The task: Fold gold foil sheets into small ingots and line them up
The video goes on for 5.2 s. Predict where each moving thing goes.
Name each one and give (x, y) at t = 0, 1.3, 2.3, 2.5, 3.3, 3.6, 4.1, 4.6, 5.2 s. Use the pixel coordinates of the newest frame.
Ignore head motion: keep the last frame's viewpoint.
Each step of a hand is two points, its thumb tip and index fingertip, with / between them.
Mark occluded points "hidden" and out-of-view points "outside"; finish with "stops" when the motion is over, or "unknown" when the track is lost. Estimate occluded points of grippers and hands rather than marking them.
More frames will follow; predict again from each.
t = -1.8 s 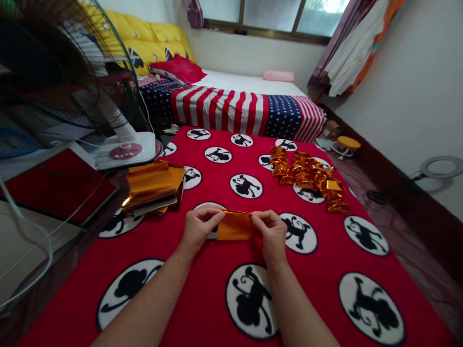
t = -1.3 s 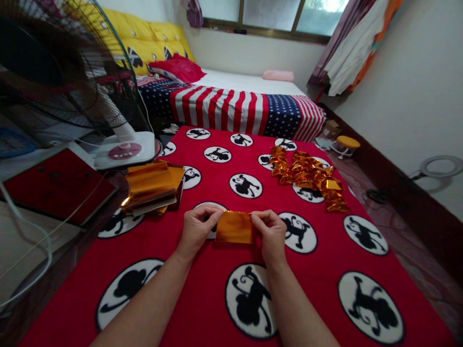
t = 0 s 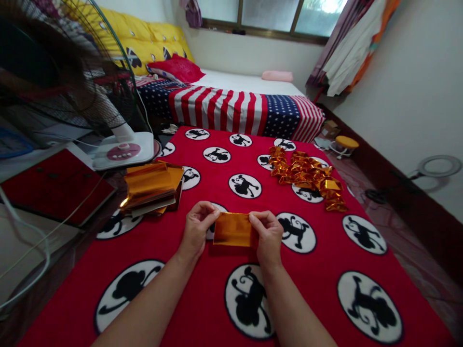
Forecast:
gold foil sheet: (233, 229) (231, 232) (232, 234) (232, 236) (230, 240) (230, 237) stops
left hand: (220, 212)/(214, 212) (232, 219)/(229, 210) (229, 218)/(228, 223) (228, 218)/(227, 223) (228, 220)/(227, 225) (226, 218)/(227, 221) (226, 219)/(227, 221) (226, 219)/(223, 221) (227, 220)/(228, 222)
right hand: (252, 215)/(253, 218) (249, 217)/(248, 220) (245, 219)/(246, 222) (243, 219)/(245, 222) (239, 224)/(238, 228) (243, 221)/(241, 226) (245, 221)/(242, 224) (245, 222)/(244, 224) (246, 223)/(240, 223)

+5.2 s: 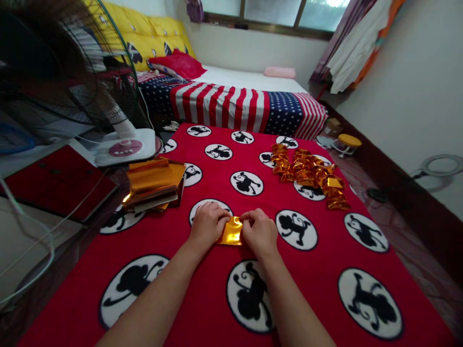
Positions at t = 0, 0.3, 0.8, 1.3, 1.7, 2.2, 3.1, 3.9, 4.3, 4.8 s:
left hand: (228, 217)/(229, 218) (228, 217)/(229, 218) (234, 217)/(228, 219) (222, 219)/(230, 218) (225, 216)/(228, 218) (221, 218)/(229, 218) (220, 218)/(230, 218) (228, 219)/(227, 219) (226, 219)/(227, 219) (209, 218)/(219, 212)
right hand: (248, 220)/(241, 220) (234, 218)/(242, 221) (240, 220)/(242, 221) (248, 222)/(243, 220) (236, 218)/(243, 220) (251, 223)/(244, 220) (253, 223)/(244, 221) (237, 221)/(246, 220) (241, 220)/(245, 220) (250, 223)/(248, 217)

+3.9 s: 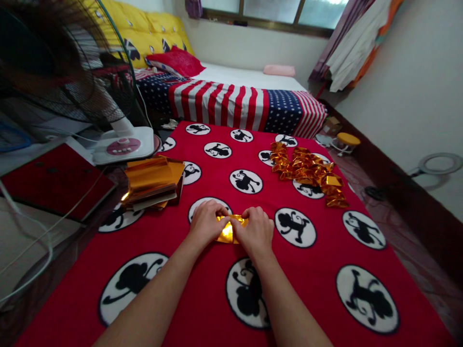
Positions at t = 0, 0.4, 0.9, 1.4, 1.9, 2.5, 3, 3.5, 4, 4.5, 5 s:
gold foil sheet: (229, 230) (229, 230) (229, 229) (230, 229) (231, 226) (237, 209) (237, 212) (235, 216) (235, 216) (235, 213) (233, 212)
left hand: (228, 218)/(226, 218) (225, 217)/(227, 217) (208, 216)/(218, 210) (221, 217)/(219, 207) (224, 216)/(222, 216) (228, 193)/(228, 197) (235, 199)/(232, 201) (237, 204)/(234, 203) (237, 207)/(236, 202) (233, 204)/(231, 205) (240, 209)/(236, 206)
right hand: (236, 219)/(245, 218) (241, 218)/(245, 218) (249, 221)/(248, 215) (250, 221)/(247, 214) (242, 213)/(244, 210) (250, 195)/(248, 200) (248, 198)/(248, 200) (239, 204)/(242, 199) (238, 206)/(244, 196) (244, 204)/(251, 195) (243, 204)/(250, 195)

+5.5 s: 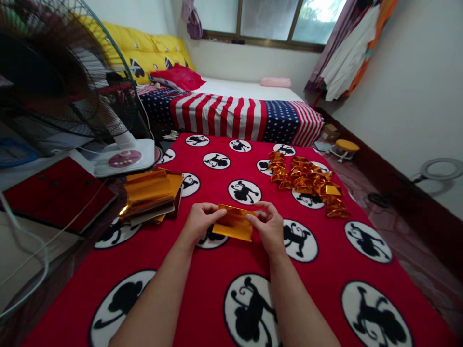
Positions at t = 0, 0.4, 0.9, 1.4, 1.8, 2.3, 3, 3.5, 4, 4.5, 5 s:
gold foil sheet: (234, 223) (233, 224) (234, 232) (234, 232) (239, 211) (245, 212) (248, 212) (246, 232) (233, 218) (229, 213) (226, 215)
left hand: (228, 212)/(225, 215) (226, 210)/(219, 215) (231, 213)/(228, 217) (231, 214)/(229, 217) (227, 209)/(227, 200) (230, 209)/(230, 217) (218, 199)/(228, 202) (229, 220)/(231, 200) (227, 210)/(223, 195) (223, 207)/(212, 190) (217, 206)/(219, 207)
right hand: (247, 215)/(256, 206) (246, 216)/(249, 209) (246, 215)/(244, 216) (242, 216)/(243, 224) (253, 207)/(250, 210) (254, 209)/(257, 201) (256, 216)/(256, 217) (248, 224)/(253, 229) (250, 217)/(249, 201) (249, 222)/(241, 206) (247, 231)/(235, 212)

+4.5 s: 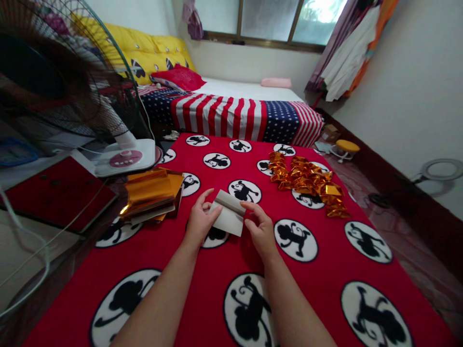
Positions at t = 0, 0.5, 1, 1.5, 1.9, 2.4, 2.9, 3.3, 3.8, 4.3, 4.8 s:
gold foil sheet: (229, 213) (226, 215) (231, 215) (233, 204) (235, 207) stops
left hand: (223, 207)/(213, 190) (217, 206)/(219, 207) (222, 230)/(227, 215) (226, 211)/(225, 207) (227, 210)/(229, 209) (231, 218)/(231, 207) (231, 210)/(230, 209) (231, 208)/(229, 208) (232, 214)/(228, 208) (231, 214)/(226, 206) (230, 211)/(225, 205)
right hand: (249, 221)/(241, 206) (247, 230)/(235, 211) (242, 224)/(238, 222) (246, 214)/(243, 208) (247, 213)/(244, 215) (244, 213)/(246, 212) (245, 213)/(253, 206) (247, 209)/(249, 218) (245, 212)/(249, 216) stops

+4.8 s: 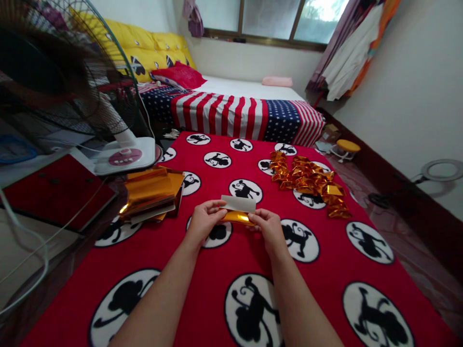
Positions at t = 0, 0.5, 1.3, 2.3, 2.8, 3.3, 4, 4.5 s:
left hand: (231, 211)/(226, 204) (229, 209)/(225, 202) (227, 208)/(219, 193) (224, 212)/(224, 203) (222, 213)/(224, 205) (221, 213)/(224, 210) (230, 219)/(230, 216) (224, 219)/(229, 216)
right hand: (247, 214)/(249, 217) (249, 213)/(250, 216) (249, 211)/(249, 215) (249, 216)/(247, 221) (248, 217)/(249, 221) (249, 217)/(248, 215) (236, 219)/(243, 216) (248, 224)/(244, 217)

